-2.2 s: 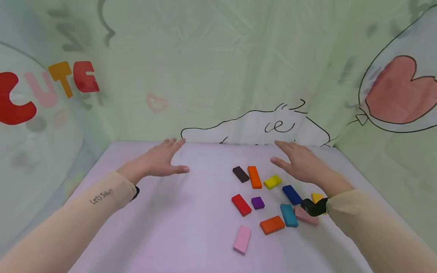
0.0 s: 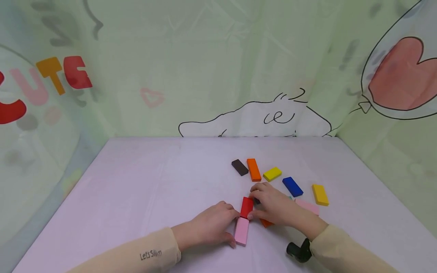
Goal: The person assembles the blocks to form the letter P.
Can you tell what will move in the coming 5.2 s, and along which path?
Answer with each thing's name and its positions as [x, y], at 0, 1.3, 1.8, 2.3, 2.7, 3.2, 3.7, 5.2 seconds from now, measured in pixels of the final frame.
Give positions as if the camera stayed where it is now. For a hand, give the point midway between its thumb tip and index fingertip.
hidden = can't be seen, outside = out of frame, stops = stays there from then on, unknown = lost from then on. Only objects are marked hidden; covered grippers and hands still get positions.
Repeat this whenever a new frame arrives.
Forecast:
pink block: [242, 231] [242, 231] [242, 232] [236, 231] [218, 229] [189, 230] [166, 234] [146, 240]
red block: [247, 207] [244, 208] [244, 208] [238, 207] [220, 206] [193, 207] [170, 210] [151, 215]
left hand: [248, 232] [248, 235] [249, 235] [242, 234] [226, 230] [197, 230] [174, 233] [155, 239]
right hand: [259, 209] [259, 210] [258, 210] [252, 209] [235, 207] [208, 209] [185, 212] [167, 214]

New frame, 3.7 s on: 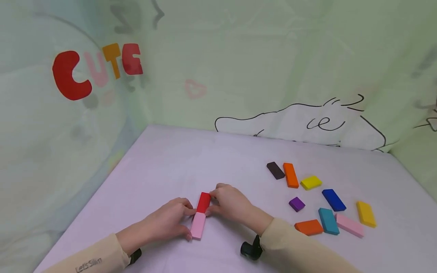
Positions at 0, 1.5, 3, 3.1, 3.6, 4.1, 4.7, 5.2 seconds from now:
pink block: [198, 225] [180, 227] stops
red block: [203, 202] [186, 204] stops
left hand: [206, 226] [187, 228] [193, 216] stops
right hand: [218, 207] [200, 205] [201, 204] [205, 202] [270, 176] [297, 174] [302, 176] [301, 182]

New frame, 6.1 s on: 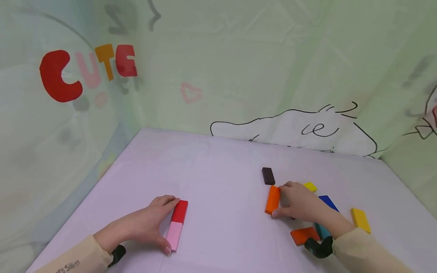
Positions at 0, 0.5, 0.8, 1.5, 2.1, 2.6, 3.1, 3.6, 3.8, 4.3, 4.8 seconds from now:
long orange block: [272, 199] [256, 198] [246, 196] [215, 189] [200, 186] [197, 186] [188, 186] stops
right hand: [285, 203] [269, 202] [258, 199] [229, 190] [213, 186] [211, 185] [202, 184] stops

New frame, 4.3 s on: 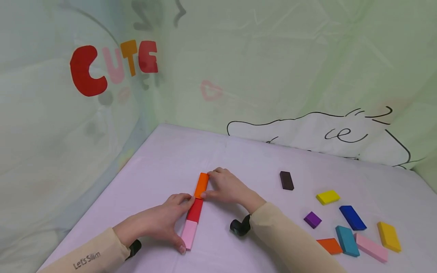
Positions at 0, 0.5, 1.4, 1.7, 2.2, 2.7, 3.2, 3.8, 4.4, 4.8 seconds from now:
left hand: [203, 223] [203, 223] [203, 218] [205, 198] [208, 193] [208, 195] stops
right hand: [215, 185] [215, 186] [214, 187] [214, 188] [213, 188] [213, 188] [213, 188] [216, 187] [262, 178] [298, 180]

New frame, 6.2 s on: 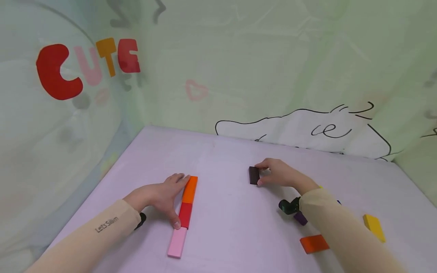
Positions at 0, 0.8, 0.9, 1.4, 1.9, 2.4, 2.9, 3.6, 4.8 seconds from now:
dark brown block: [254, 175] [221, 171] [218, 171] [203, 168] [197, 167] stops
right hand: [266, 175] [234, 171] [231, 171] [217, 169] [211, 167] [208, 167] [208, 168] stops

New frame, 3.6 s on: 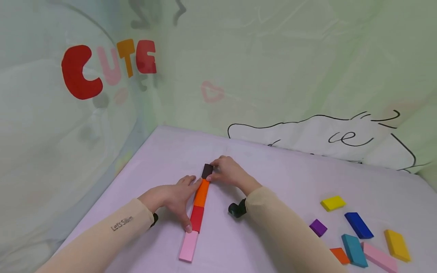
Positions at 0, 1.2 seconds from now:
left hand: [209, 202] [215, 185]

